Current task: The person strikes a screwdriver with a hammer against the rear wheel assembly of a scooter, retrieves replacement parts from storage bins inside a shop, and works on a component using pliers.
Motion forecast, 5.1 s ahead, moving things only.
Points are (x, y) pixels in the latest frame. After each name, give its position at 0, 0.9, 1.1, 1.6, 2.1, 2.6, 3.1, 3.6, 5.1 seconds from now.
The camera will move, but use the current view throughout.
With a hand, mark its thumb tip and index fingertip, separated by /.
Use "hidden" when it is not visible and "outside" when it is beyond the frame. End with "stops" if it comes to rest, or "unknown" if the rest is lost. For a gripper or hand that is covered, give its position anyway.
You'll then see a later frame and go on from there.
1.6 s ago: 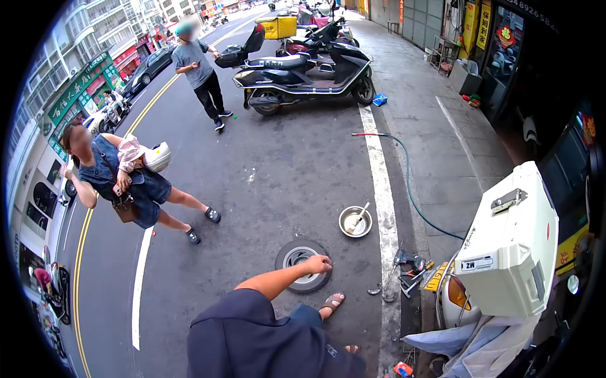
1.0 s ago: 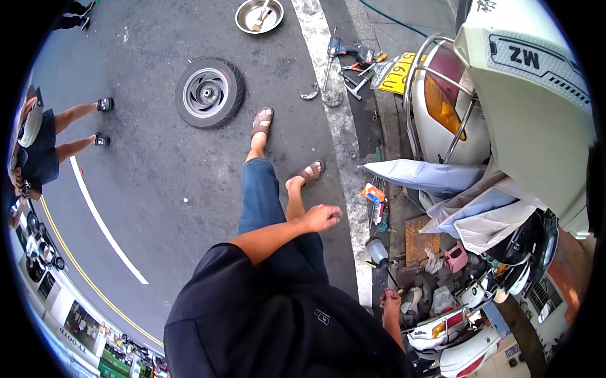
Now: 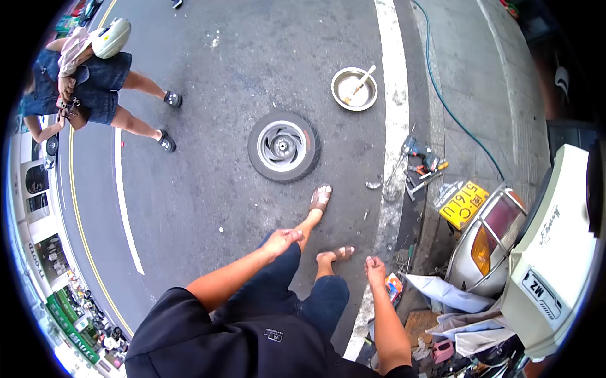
left hand: (301, 233)/(302, 237) (147, 275)/(165, 263) (167, 213)/(171, 209) (131, 141)/(136, 142) (140, 101)/(142, 102) (141, 31)/(143, 33) outside outside outside
right hand: (367, 257)/(367, 262) (325, 288)/(326, 289) (312, 286)/(313, 289) (257, 149)/(258, 150) outside outside outside outside outside

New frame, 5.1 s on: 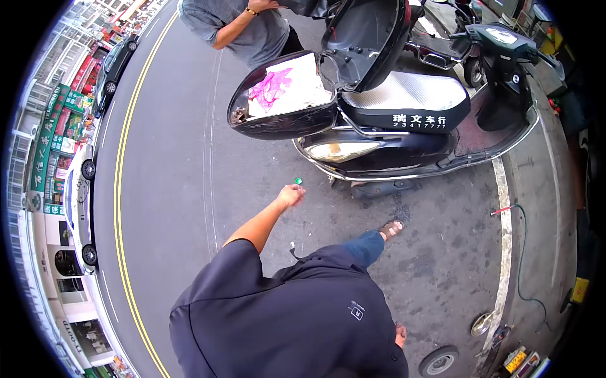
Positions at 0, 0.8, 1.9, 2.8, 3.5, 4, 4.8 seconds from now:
left hand: (304, 193)/(304, 196) (507, 196)/(504, 198) (585, 195)/(584, 196) unknown
right hand: (398, 324)/(398, 324) (472, 319)/(470, 319) (558, 273)/(558, 272) (583, 227)/(582, 227) unknown

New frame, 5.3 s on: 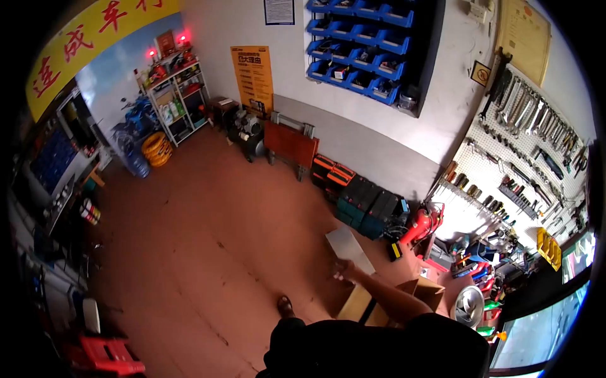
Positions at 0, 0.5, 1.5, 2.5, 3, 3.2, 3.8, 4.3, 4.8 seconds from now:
clear plastic bag of metal parts: hidden (364, 56) (364, 56) (368, 58) (352, 50) (341, 55) (309, 89) (326, 71) (311, 87)
small clear packet with label: hidden hidden hidden hidden hidden (354, 46) (363, 57) (337, 60) (321, 80)
left hand: (259, 355)/(263, 357) (197, 195)/(199, 197) (261, 103)/(261, 105) (367, 54)/(369, 53) (348, 46)/(347, 46) (337, 53)/(337, 51) (312, 82)/(315, 86) (327, 61)/(336, 66) (316, 80)/(319, 82)
right hand: (331, 266)/(327, 263) (365, 247)/(365, 251) (356, 39)/(357, 39) (375, 144)/(376, 146) (359, 70)/(364, 71) (342, 57)/(345, 59) (361, 60)/(365, 61) (343, 69)/(344, 65) (368, 55)/(369, 53)

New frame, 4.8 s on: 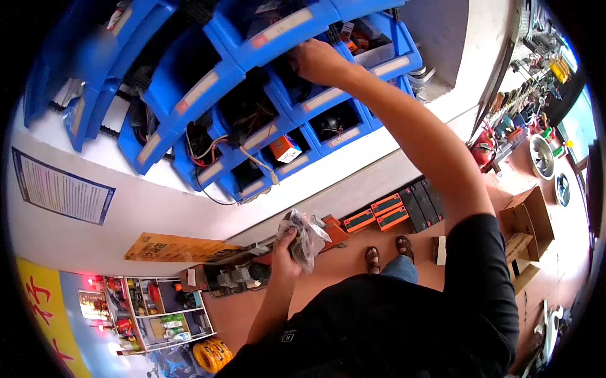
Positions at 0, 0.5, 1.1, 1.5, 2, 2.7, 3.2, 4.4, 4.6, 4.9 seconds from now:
clear plastic bag of metal parts: (302, 246) (284, 268) (299, 246) (294, 243) (298, 244) (308, 252) (310, 100) (307, 61) stops
small clear packet with label: (309, 227) (288, 253) (308, 234) (298, 231) hidden hidden hidden hidden hidden hidden
clear plastic bag of spare parts: hidden hidden (302, 70) (314, 103) (312, 221) (313, 236) (321, 82) hidden hidden hidden
black scooter component: hidden hidden hidden hidden hidden (348, 96) (420, 123) (424, 213) (398, 236) (418, 276)
left hand: (291, 228)/(294, 220) (272, 255)/(276, 252) (290, 235)/(293, 228) (276, 229)/(290, 219) (274, 222)/(296, 209) (282, 237)/(302, 222) (287, 69)/(292, 65) (344, 120)/(327, 99) (337, 105)/(319, 92) (351, 125)/(336, 107)
right hand: (295, 62)/(288, 56) (282, 51)/(277, 43) (297, 52)/(296, 50) (321, 82)/(319, 81) (301, 185)/(293, 177) (359, 77)/(351, 88) (435, 113)/(425, 122) (434, 206)/(425, 209) (409, 232)/(399, 235) (429, 275)/(422, 274)

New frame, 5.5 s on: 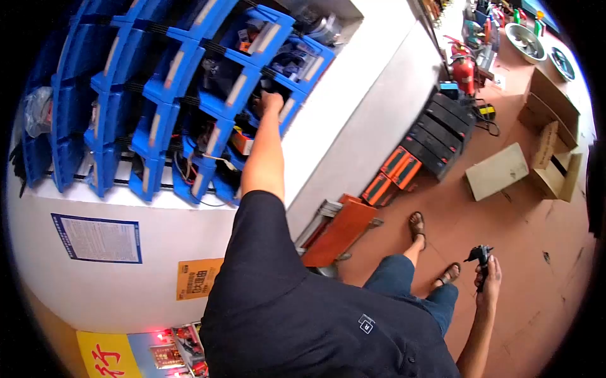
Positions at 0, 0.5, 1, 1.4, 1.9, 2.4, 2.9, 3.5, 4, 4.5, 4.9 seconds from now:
black scooter component: (481, 259) (530, 287) hidden hidden hidden hidden hidden hidden hidden hidden hidden
left hand: (274, 90)/(262, 91) (530, 295)/(540, 269) unknown
right hand: (493, 256)/(486, 258) (541, 287)/(533, 289) unknown

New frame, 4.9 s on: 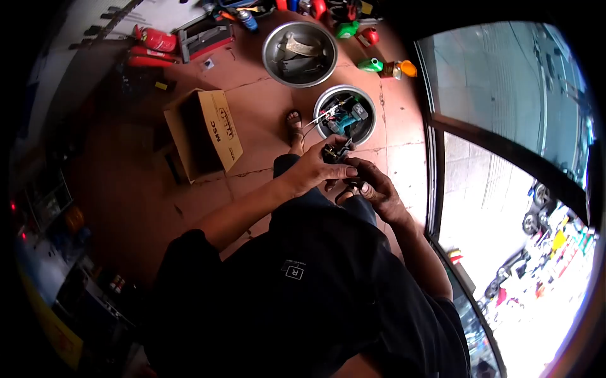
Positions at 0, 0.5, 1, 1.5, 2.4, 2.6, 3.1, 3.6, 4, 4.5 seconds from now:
black scooter component: (341, 161) (397, 225) (424, 251) (405, 240) (331, 213) (313, 228) (234, 279) (167, 307) (125, 293) (83, 264)
left hand: (353, 173)/(353, 147) (403, 202)/(407, 210) (429, 257)/(429, 239) (407, 239)/(409, 228) (323, 207)/(324, 198) (306, 227)/(304, 217) (232, 278)/(228, 270) (170, 307)/(167, 300) (126, 294)/(125, 289) (81, 270)/(81, 262)
right hand: (365, 185)/(350, 158) (416, 243)/(404, 216) (423, 267)/(423, 256) (402, 257)/(402, 245) (332, 233)/(339, 217) (320, 248)/(322, 232) (244, 294)/(237, 288) (173, 315)/(167, 311) (119, 296)/(121, 292) (79, 259)/(83, 255)

